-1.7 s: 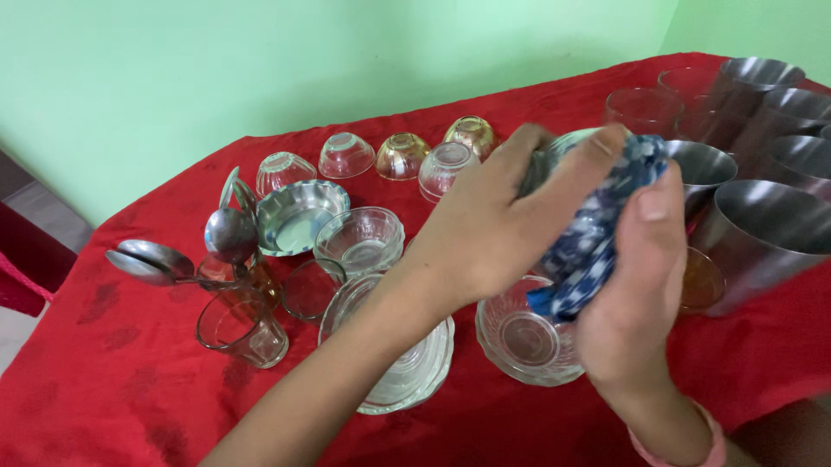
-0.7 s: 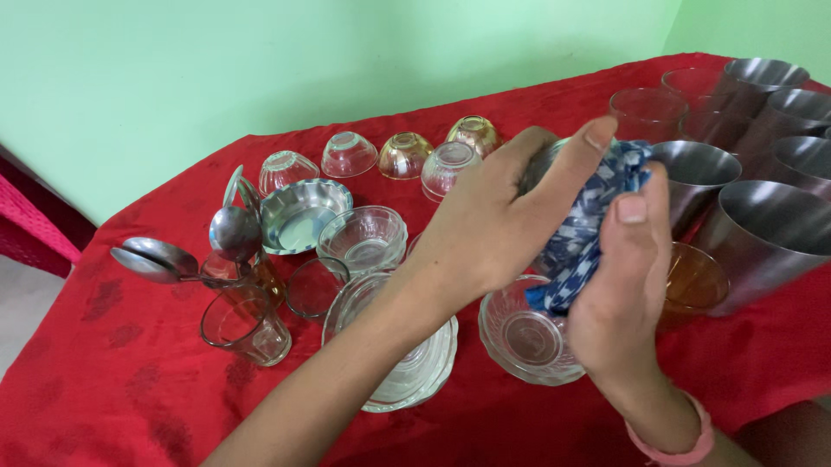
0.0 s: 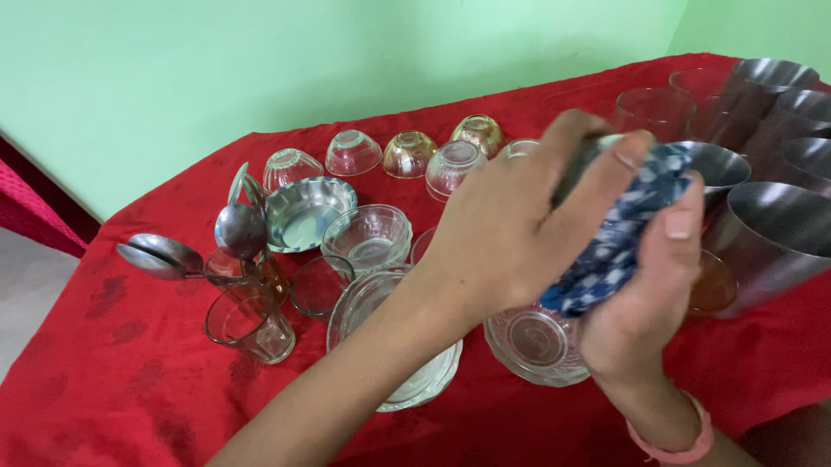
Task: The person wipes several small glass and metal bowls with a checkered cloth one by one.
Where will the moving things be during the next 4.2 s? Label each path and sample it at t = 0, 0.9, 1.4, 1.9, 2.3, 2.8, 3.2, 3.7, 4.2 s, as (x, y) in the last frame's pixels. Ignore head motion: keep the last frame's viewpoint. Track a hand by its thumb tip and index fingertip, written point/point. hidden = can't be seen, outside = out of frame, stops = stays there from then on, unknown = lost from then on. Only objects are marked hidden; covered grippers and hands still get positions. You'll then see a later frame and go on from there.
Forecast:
blue checkered cloth: (623, 231) (596, 226) (636, 229) (604, 238) (591, 235) (603, 245) (591, 239) (636, 174) (608, 184)
small ribbed glass bowl: (600, 195) (580, 192) (622, 182) (589, 192) (573, 208) (587, 216) (570, 202) (535, 157) (540, 142)
left hand: (646, 152)/(608, 137) (609, 149)/(569, 159) (646, 203)/(653, 100) (636, 183)/(584, 159) (576, 276)/(640, 135) (585, 319)/(609, 105) (565, 284)/(583, 129) (583, 182)/(535, 119) (556, 158)/(542, 81)
right hand: (685, 219)/(630, 200) (645, 193)/(600, 205) (708, 151)/(642, 156) (673, 170)/(614, 170) (642, 162)/(581, 169) (665, 138)/(573, 168) (628, 158)/(589, 164) (693, 141)/(651, 127) (599, 198)/(633, 149)

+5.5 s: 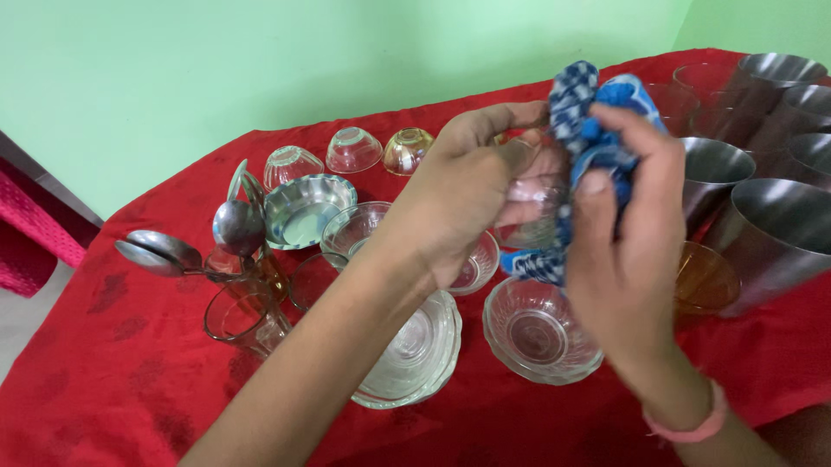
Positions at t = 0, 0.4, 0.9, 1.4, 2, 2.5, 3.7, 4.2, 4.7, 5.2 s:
blue checkered cloth: (591, 149) (603, 247) (577, 252) (597, 182) (573, 201) (571, 203) (548, 200) (548, 202) (546, 203) (536, 200)
small ribbed glass bowl: (539, 182) (545, 168) (530, 194) (468, 165) (492, 180) (485, 183) (454, 159) (455, 157) (451, 157) (418, 170)
left hand: (538, 143)/(555, 119) (495, 102)/(537, 84) (527, 273)/(543, 122) (477, 227)/(457, 117) (496, 218)/(494, 141) (490, 223)/(489, 142) (469, 182)/(463, 127) (468, 190)/(461, 116) (479, 185)/(468, 128) (464, 277)/(485, 239)
right hand: (593, 171)/(604, 127) (628, 140)/(582, 147) (590, 165)/(558, 173) (627, 137)/(637, 128) (571, 177)/(596, 134) (572, 179)/(597, 140) (546, 213)/(555, 158) (543, 213)/(555, 156) (543, 214)/(553, 154) (535, 221)/(538, 161)

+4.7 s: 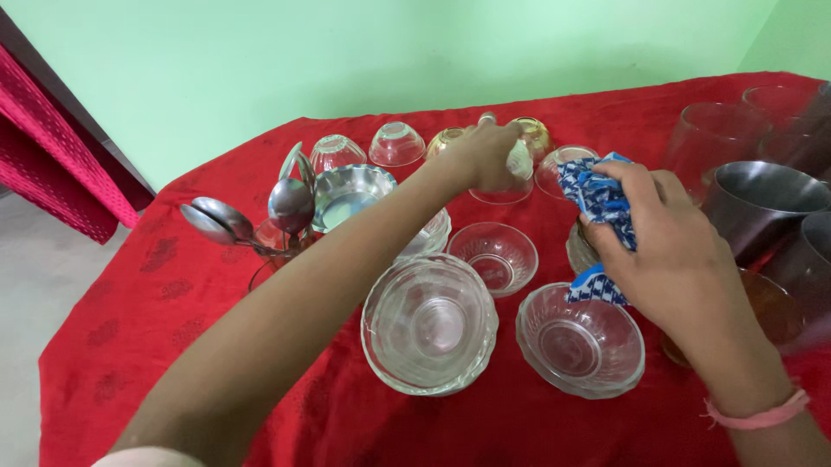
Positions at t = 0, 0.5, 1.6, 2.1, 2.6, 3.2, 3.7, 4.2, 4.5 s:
blue checkered cloth: (599, 214) (587, 210) (623, 188) (601, 195) (658, 242) (723, 202) (611, 185) (656, 163) (645, 153)
small ribbed glass bowl: (503, 158) (486, 165) stops
small shallow clear glass bowl: (492, 259) (494, 257) (534, 183) (545, 190) (559, 164) (570, 166) (573, 220) (595, 214) hidden
left hand: (523, 190)/(517, 131) (500, 280)/(525, 245) (512, 148)/(502, 126) (547, 133)/(576, 134) (576, 221)/(604, 121) (634, 172)/(606, 156) (588, 171)/(613, 190) (621, 140)/(648, 178) (617, 141)/(649, 147)
right hand: (593, 225)/(612, 165) (584, 231)/(595, 171) (613, 200)/(636, 148) (557, 239)/(602, 152) (687, 148)/(633, 151) (774, 173)/(718, 170) (647, 198)/(628, 145) (680, 190)/(671, 157) (633, 197)/(649, 159)

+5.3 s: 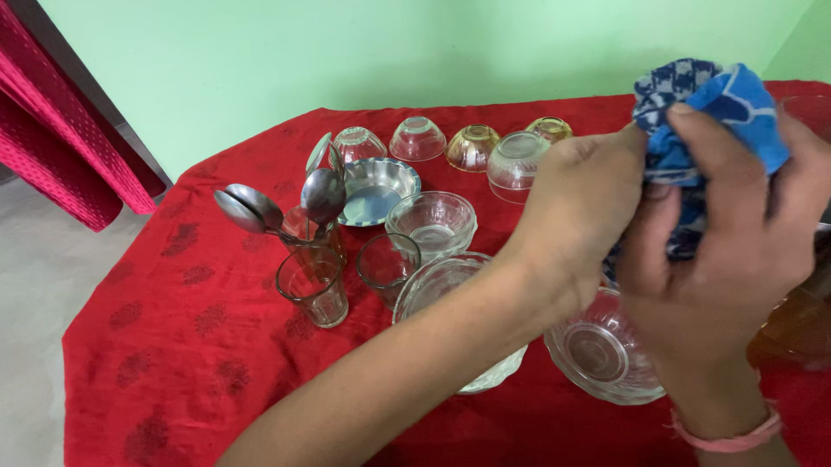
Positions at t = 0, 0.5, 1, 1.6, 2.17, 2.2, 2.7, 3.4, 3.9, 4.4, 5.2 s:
blue checkered cloth: (695, 136) (725, 163) (667, 154) (707, 127) (689, 189) (693, 175) (693, 223) (707, 221) (727, 200) (722, 165) (730, 174)
small shallow clear glass bowl: hidden (671, 189) (628, 181) (627, 215) (662, 211) (658, 202) (684, 209) (704, 193) (702, 201) (672, 205) (707, 202)
left hand: (642, 136)/(667, 173) (695, 134)/(720, 141) (642, 111)/(648, 163) (639, 115)/(636, 158) (673, 144)/(675, 181) (673, 141)/(668, 185) (704, 174)/(720, 188) (720, 225)/(739, 193) (651, 253)/(705, 223) (659, 243)/(684, 194) (688, 253)/(738, 190)
right hand: (673, 175)/(700, 132) (784, 155)/(756, 125) (718, 110)/(703, 81) (693, 182)/(709, 125) (736, 149)/(719, 132) (734, 151)/(725, 126) (747, 148)/(723, 141) (784, 142)/(765, 136) (790, 143)/(768, 108) (753, 158)/(752, 113) (785, 160)/(765, 136)

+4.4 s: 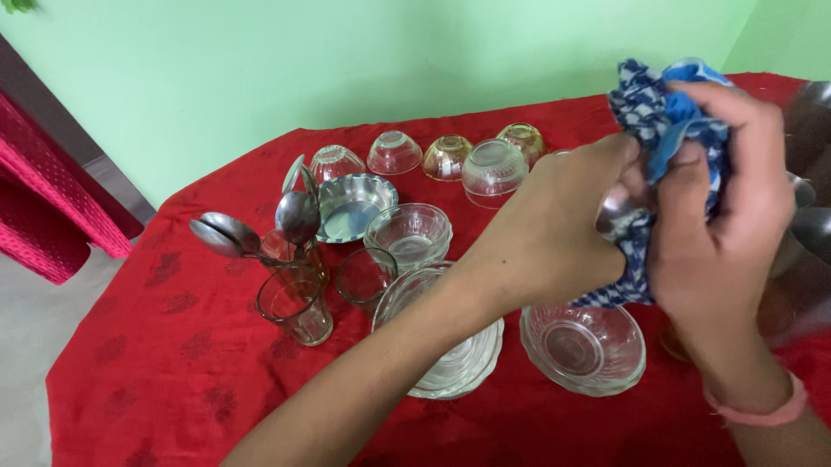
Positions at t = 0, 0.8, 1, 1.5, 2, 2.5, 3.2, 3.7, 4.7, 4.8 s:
blue checkered cloth: (660, 162) (674, 169) (662, 238) (667, 149) (675, 149) (671, 239) (677, 237) (665, 207) (658, 169) (673, 192)
small shallow clear glass bowl: (623, 201) (647, 197) (666, 203) (628, 180) (629, 190) (666, 187) (668, 188) (640, 182) (620, 189) (644, 175)
left hand: (615, 238)/(632, 191) (636, 246)/(672, 186) (611, 262)/(642, 233) (623, 243)/(647, 195) (621, 228)/(658, 158) (621, 238)/(658, 200) (609, 250)/(650, 205) (629, 234)/(674, 164) (620, 151)/(657, 151) (636, 134)/(692, 156)
right hand: (685, 154)/(681, 113) (720, 154)/(701, 132) (700, 161)/(642, 186) (693, 165)/(694, 117) (691, 156)/(699, 118) (683, 158)/(665, 169) (701, 149)/(674, 151) (712, 151)/(687, 142) (673, 168)/(692, 118) (695, 159)/(667, 127)

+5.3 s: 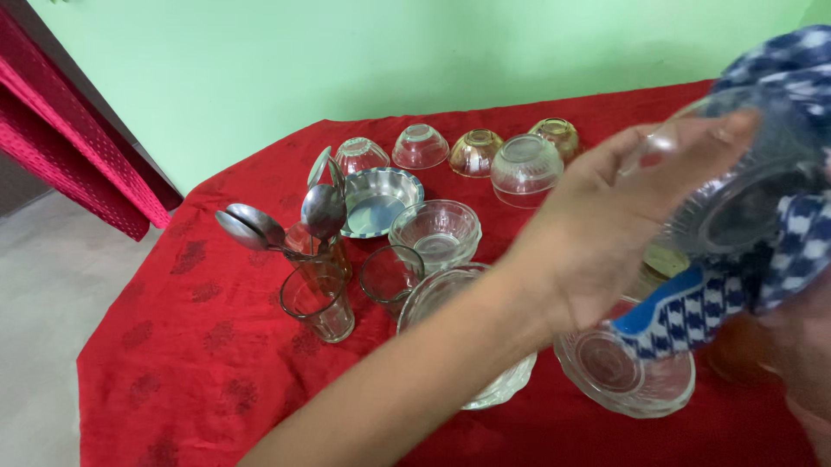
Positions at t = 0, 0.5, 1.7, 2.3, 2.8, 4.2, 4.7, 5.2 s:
blue checkered cloth: (760, 233) (748, 209) (717, 177) (736, 160) (716, 211) (699, 201) (713, 195) (670, 216)
small shallow clear glass bowl: (727, 173) (679, 163) (705, 158) (726, 129) (718, 163) (694, 153) (709, 148) (666, 170)
left hand: (728, 144)/(702, 153) (678, 123)/(671, 144) (695, 123)/(689, 118) (733, 119)/(707, 57) (756, 179)/(715, 83) (700, 107)/(662, 98) (721, 200)/(708, 84) (700, 138)/(663, 96)
right hand: (770, 157)/(703, 157) (767, 164)/(705, 168) (716, 206)/(667, 194) (771, 190)/(762, 121) (820, 166)/(709, 154) (771, 144)/(706, 173) (826, 134)/(734, 155) (738, 184)/(687, 172)

